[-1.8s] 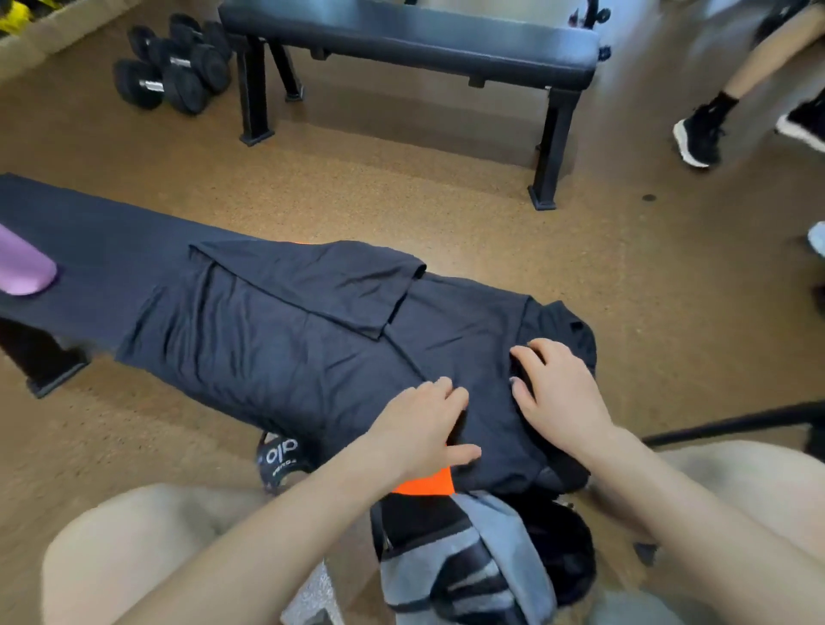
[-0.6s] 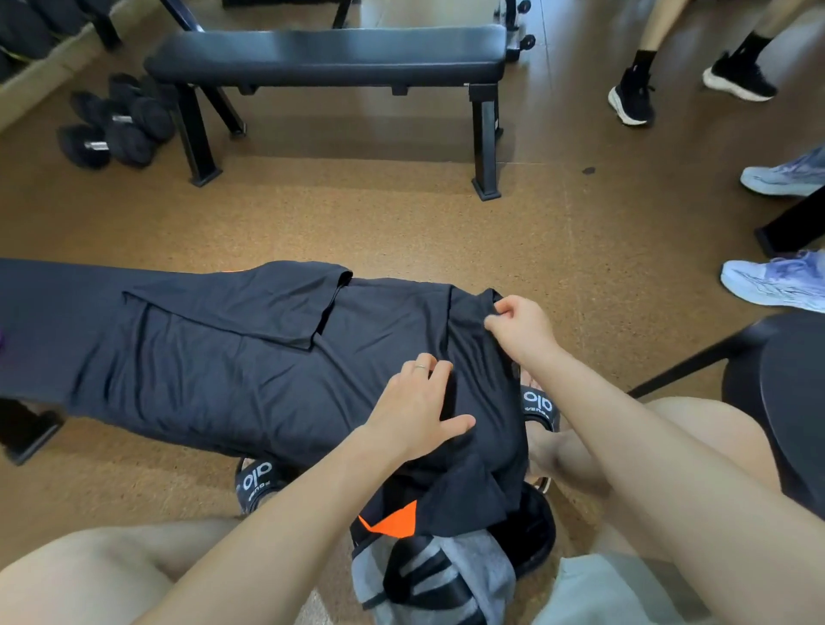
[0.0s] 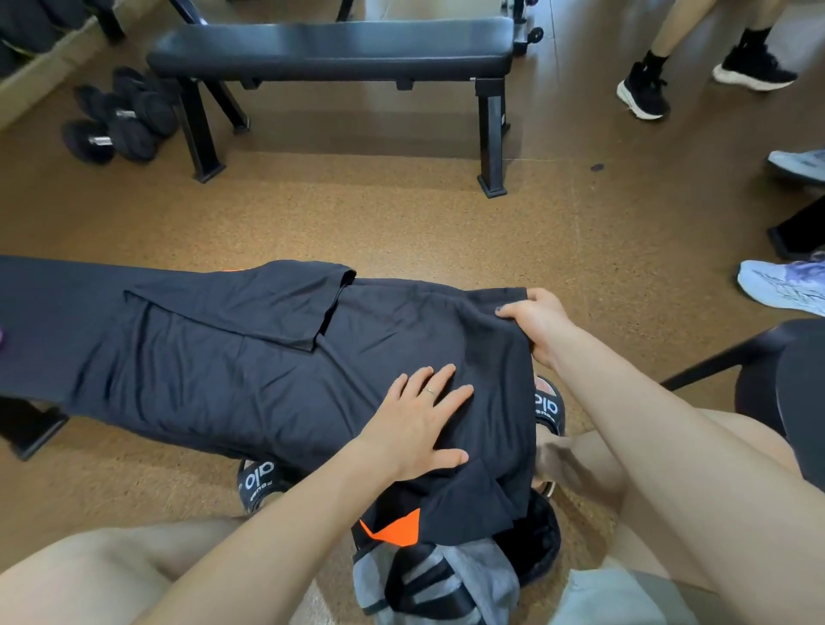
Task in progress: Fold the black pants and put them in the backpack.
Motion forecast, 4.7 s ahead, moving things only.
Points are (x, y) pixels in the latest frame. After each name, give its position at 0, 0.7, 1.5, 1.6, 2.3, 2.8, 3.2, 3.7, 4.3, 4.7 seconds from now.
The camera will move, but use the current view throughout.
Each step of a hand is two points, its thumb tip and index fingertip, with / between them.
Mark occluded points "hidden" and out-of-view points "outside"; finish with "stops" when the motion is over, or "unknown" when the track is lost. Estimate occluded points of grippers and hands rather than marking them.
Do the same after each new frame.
black garment with orange panels: (329, 374) (338, 377) (328, 367) (325, 377) (318, 382) (310, 383) stops
left hand: (464, 450)/(467, 380) (393, 390)/(376, 339) (248, 398)/(226, 375) (191, 416)/(159, 400) (98, 411)/(112, 421) (107, 410)/(126, 411) (140, 437)/(150, 445) (119, 420)/(140, 445) (99, 400)/(86, 430) (110, 421)/(127, 429)
right hand: (497, 313)/(501, 299) (553, 317)/(547, 292) (348, 415)/(330, 391) (306, 452)/(288, 434) (193, 485)/(192, 461) (171, 471)/(183, 440) (148, 488)/(174, 443) (122, 498)/(166, 467) (123, 487)/(62, 448) (132, 476)/(125, 461)

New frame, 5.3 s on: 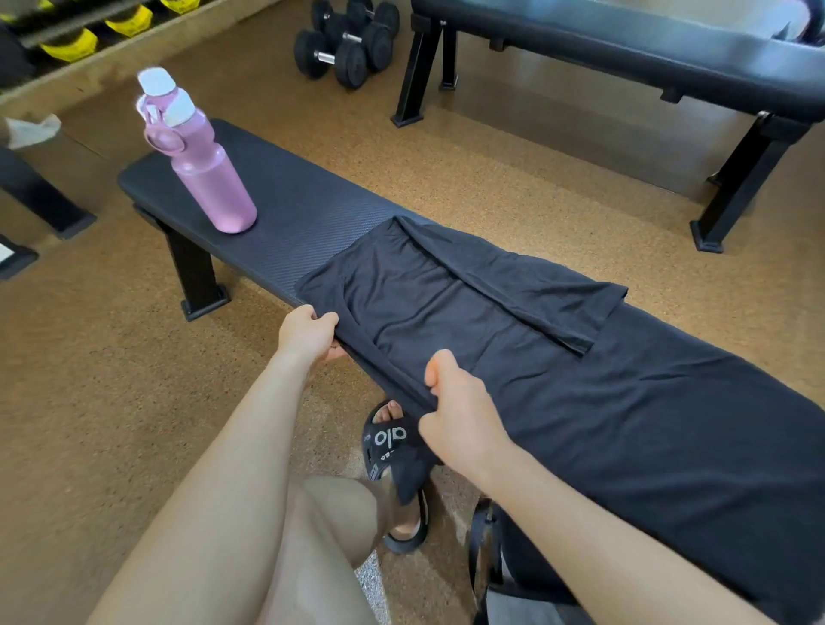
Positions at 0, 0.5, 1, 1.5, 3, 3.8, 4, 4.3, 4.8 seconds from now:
black garment with orange panels: (561, 393) (562, 409) (574, 396) (563, 407) (593, 421) (589, 397) (581, 390) (582, 393) (584, 396)
left hand: (332, 320)/(334, 321) (332, 290)/(307, 300) (454, 364)/(447, 342) (486, 473)/(515, 431) (482, 479)/(490, 456) (487, 363)/(492, 358) (488, 363)/(487, 361) (485, 390)/(467, 394) (467, 405)/(453, 404)
right hand: (438, 411)/(433, 383) (518, 341)/(507, 347) (516, 362)/(541, 356) (583, 405)/(588, 396) outside (765, 512)/(788, 508) (760, 523)/(775, 509) (761, 526)/(778, 518) outside/(815, 621)

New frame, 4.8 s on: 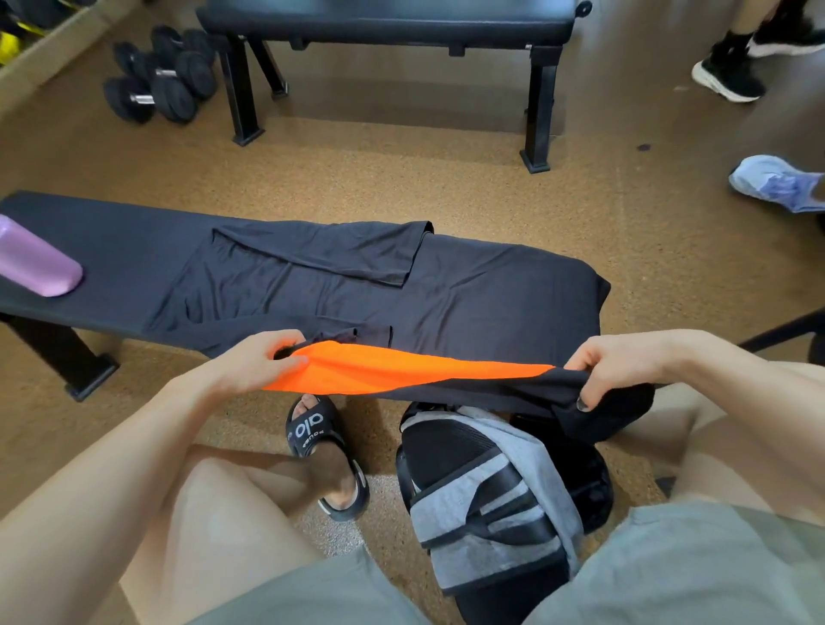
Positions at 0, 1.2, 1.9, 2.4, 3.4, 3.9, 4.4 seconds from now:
black garment with orange panels: (393, 316) (391, 323) (391, 318) (390, 318) (407, 317) (415, 326) (416, 322)
left hand: (305, 360)/(295, 364) (294, 348)/(299, 350) (312, 329)/(322, 327) (324, 322)/(326, 326) (408, 247)/(403, 223) unknown
right hand: (587, 410)/(577, 406) (612, 367)/(610, 339) (608, 368)/(616, 359) (623, 352)/(628, 337) (563, 242)/(565, 230) (509, 249)/(513, 256) (506, 248)/(511, 263)

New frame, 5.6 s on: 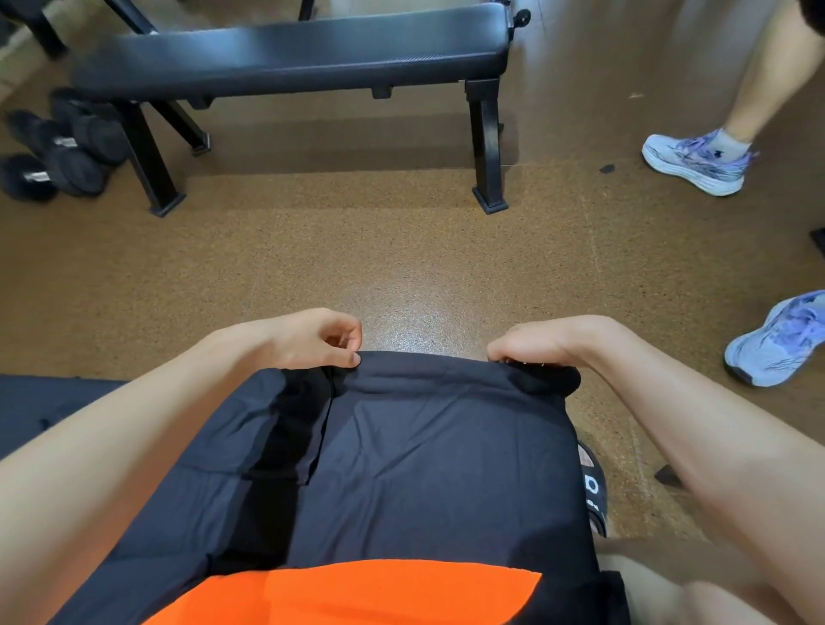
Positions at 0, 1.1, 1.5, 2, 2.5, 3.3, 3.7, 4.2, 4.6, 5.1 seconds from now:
black garment with orange panels: (335, 496) (336, 491) (335, 488) (318, 521) (304, 521) (306, 517) (304, 521) (311, 516) (311, 521) (367, 491)
left hand: (358, 357)/(346, 358) (329, 357)/(336, 360) (323, 364)/(321, 357) (255, 434)/(267, 417) (247, 471)/(251, 458) (264, 474)/(272, 455) (257, 476)/(263, 458) (264, 484)/(268, 462) (257, 493)/(266, 444) (37, 562)/outside
right hand: (499, 366)/(514, 367) (511, 323)/(509, 317) (517, 323)/(515, 315) (564, 382)/(546, 373) (570, 467)/(549, 441) (589, 449)/(572, 425) (593, 464)/(580, 445) (608, 500)/(601, 477) (548, 472)/(535, 464) (249, 450)/(214, 433)

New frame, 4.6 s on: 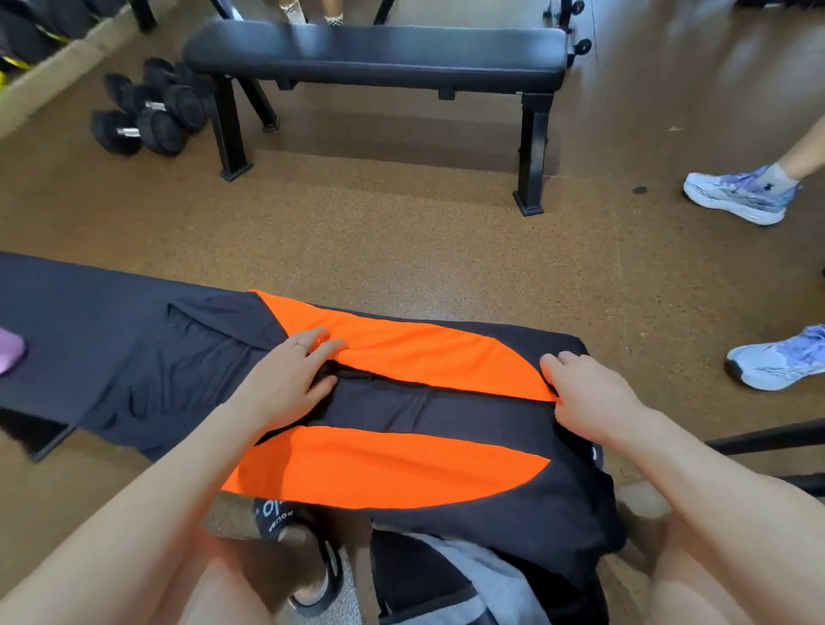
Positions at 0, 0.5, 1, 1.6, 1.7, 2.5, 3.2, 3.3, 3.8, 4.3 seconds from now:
black garment with orange panels: (367, 410) (388, 413) (332, 406) (308, 399) (311, 398) (423, 418) (427, 418) (426, 420) (432, 422) (467, 437)
left hand: (330, 379)/(340, 344) (161, 402)/(98, 386) (127, 425)/(119, 435) (81, 366)/(41, 383) (115, 363)/(74, 375) (392, 485)/(405, 461) (288, 416)/(256, 415) (290, 417)/(265, 414) (317, 414)/(313, 383) (398, 418)/(398, 382)
right hand: (563, 390)/(553, 381) (335, 339)/(308, 324) (201, 309)/(181, 289) (179, 272)/(162, 260) (188, 268)/(169, 251) (459, 330)/(428, 329) (387, 387)/(390, 357) (378, 378)/(384, 346) (275, 314)/(333, 283) (395, 292)/(403, 251)

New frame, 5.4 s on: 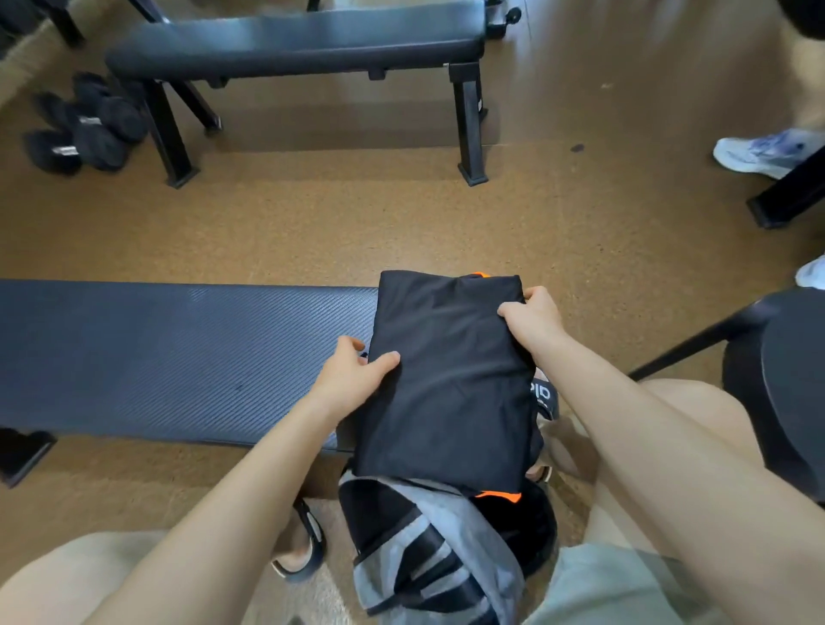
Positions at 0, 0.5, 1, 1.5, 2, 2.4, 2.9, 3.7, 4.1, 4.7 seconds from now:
black garment with orange panels: (447, 380) (409, 380) (389, 382) (393, 383) (387, 383) (389, 382) (388, 382) (376, 390) (376, 351) (383, 351)
left hand: (397, 352)/(366, 347) (351, 358)/(346, 348) (367, 391)/(364, 346) (375, 430)/(365, 363) (338, 457)/(355, 420) (337, 459)/(356, 415) (323, 466)/(350, 415) (291, 442)/(322, 428) (299, 318)/(305, 328) (320, 331)/(290, 307)
right hand: (505, 312)/(514, 303) (457, 303)/(461, 290) (384, 335)/(383, 299) (400, 315)/(406, 282) (416, 492)/(403, 415) (420, 491)/(407, 412) (450, 478)/(407, 423) (449, 433)/(435, 426) (427, 308)/(428, 306) (430, 314)/(450, 292)

